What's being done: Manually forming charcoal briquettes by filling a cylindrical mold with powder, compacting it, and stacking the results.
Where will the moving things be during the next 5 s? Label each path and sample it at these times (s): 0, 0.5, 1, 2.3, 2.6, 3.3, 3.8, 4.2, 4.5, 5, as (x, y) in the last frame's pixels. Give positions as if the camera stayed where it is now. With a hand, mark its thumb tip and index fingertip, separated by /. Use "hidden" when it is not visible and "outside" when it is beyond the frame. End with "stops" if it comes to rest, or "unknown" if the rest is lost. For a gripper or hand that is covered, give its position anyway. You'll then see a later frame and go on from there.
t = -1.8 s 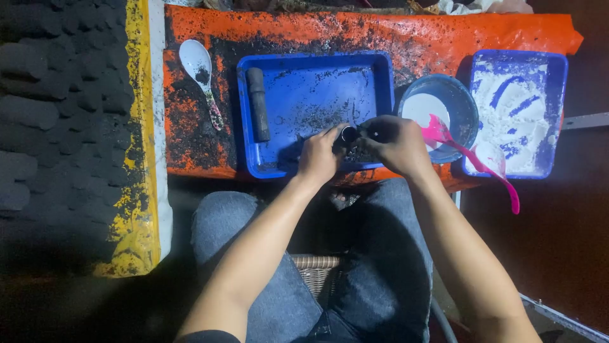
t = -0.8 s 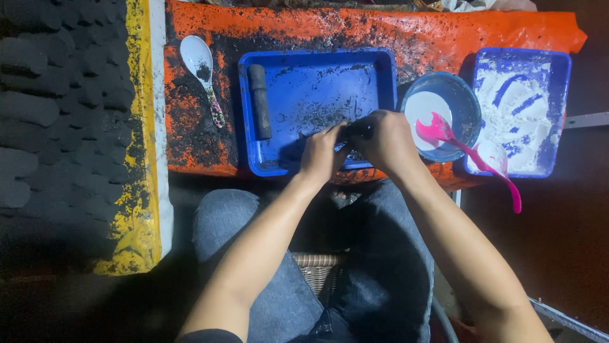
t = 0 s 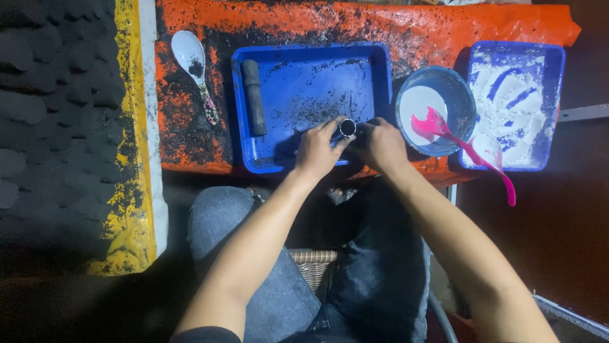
right hand: (355, 148)/(359, 133) (375, 148)/(375, 147) (375, 146)/(375, 147) (354, 120)/(361, 110) (347, 128)/(350, 120) (360, 146)/(359, 132) (366, 138)/(366, 132) (346, 145)/(353, 130) (354, 140)/(354, 132) (371, 137)/(367, 129)

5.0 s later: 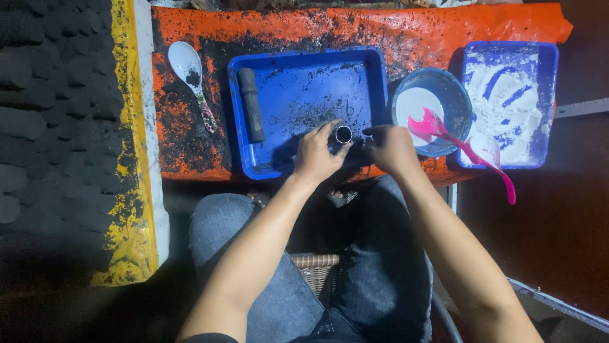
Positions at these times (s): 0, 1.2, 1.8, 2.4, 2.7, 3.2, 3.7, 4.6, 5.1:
right hand: (368, 140)/(364, 132) (370, 139)/(373, 146) (363, 137)/(360, 132) (374, 149)/(376, 150) (373, 148)/(372, 149) (373, 149)/(370, 149) (366, 125)/(372, 120) (350, 133)/(342, 126) (357, 118)/(350, 109)

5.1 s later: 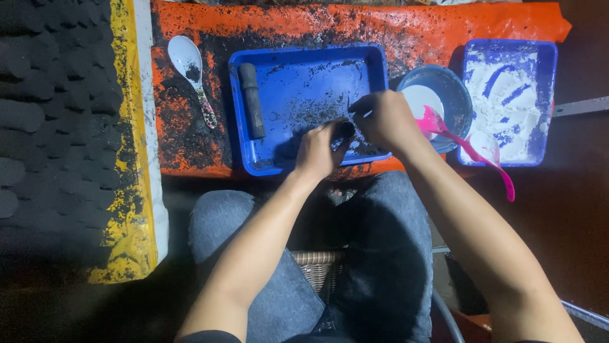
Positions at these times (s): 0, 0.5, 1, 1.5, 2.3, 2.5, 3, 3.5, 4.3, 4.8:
right hand: (359, 115)/(353, 106) (364, 168)/(371, 164) (367, 167)/(378, 162) (370, 145)/(373, 145) (372, 144)/(372, 145) (371, 147)/(369, 148) (365, 147)/(364, 148) (364, 146)/(361, 149) (361, 149)/(360, 147) (373, 115)/(374, 115)

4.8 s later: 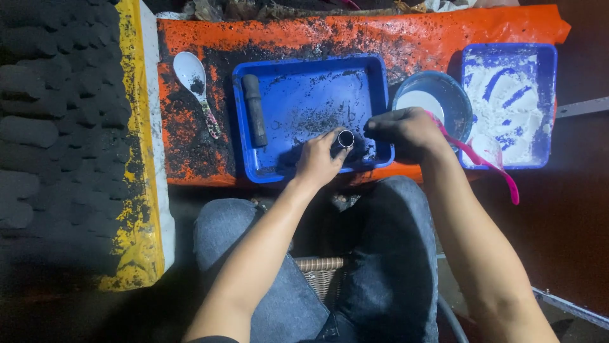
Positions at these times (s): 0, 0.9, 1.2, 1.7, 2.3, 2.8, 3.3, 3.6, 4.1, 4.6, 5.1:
metal cylindrical mold tube: (343, 141) (344, 140) (345, 140) (340, 129) (319, 83) (318, 83) (317, 85) (312, 91) (290, 97) (305, 91) (309, 87)
left hand: (346, 151)/(344, 132) (337, 157)/(342, 133) (342, 153)/(342, 128) (328, 146)/(316, 124) (289, 132)/(291, 123) (302, 118)/(290, 101) (328, 94)/(315, 75) (322, 101)/(312, 85) (302, 103)/(290, 88) (297, 107)/(291, 84) (310, 132)/(298, 114)
right hand: (370, 121)/(371, 121) (364, 127)/(355, 119) (344, 151)/(348, 130) (332, 142)/(338, 128) (316, 100)/(320, 92) (349, 117)/(343, 97) (354, 107)/(361, 85) (354, 102)/(362, 82) (313, 113)/(303, 91) (303, 107)/(306, 92) (306, 105)/(307, 90)

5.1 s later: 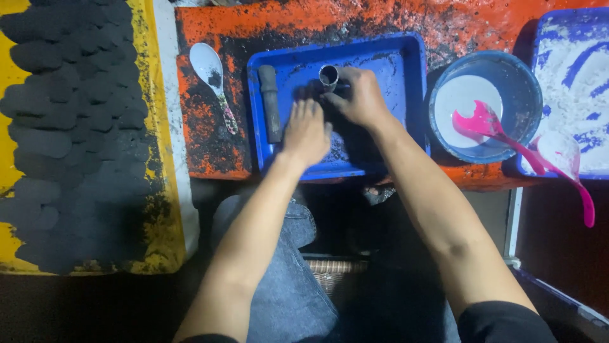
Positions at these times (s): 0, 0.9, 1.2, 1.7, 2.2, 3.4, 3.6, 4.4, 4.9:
left hand: (330, 127)/(319, 106) (339, 91)/(322, 67) (334, 90)/(324, 70) (332, 91)/(323, 71) stops
right hand: (325, 97)/(327, 80) (336, 113)/(332, 91) (353, 148)/(338, 125) (346, 159)/(329, 147) (326, 188)/(317, 168) (307, 195)/(335, 149) (342, 191)/(357, 164) (332, 197)/(346, 127) (339, 124)/(365, 92)

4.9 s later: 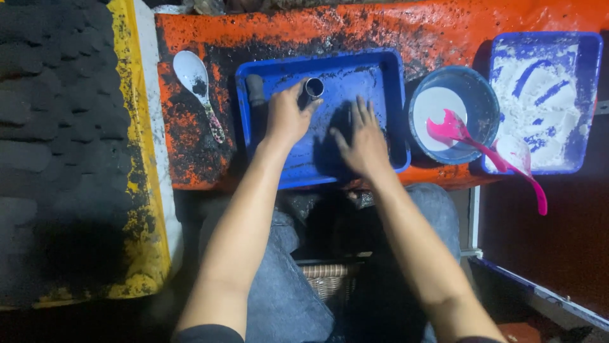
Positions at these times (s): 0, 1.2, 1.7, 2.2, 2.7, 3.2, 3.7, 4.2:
metal cylindrical mold tube: (311, 91) (313, 91) (312, 90) (312, 91) (319, 113) (326, 133) (327, 134) (329, 136)
left hand: (319, 102)/(311, 82) (321, 102)/(312, 85) (319, 103)/(311, 84) (320, 103)/(311, 85) (328, 123)/(318, 105) (333, 143)/(324, 127) (335, 144)/(327, 127) (336, 147)/(328, 128)
right hand: (330, 133)/(353, 102) (338, 205)/(343, 171) (344, 205)/(351, 165) (359, 196)/(367, 163) (360, 151)/(371, 122) (370, 152)/(372, 127) (372, 164)/(379, 135) (377, 158)/(379, 158)

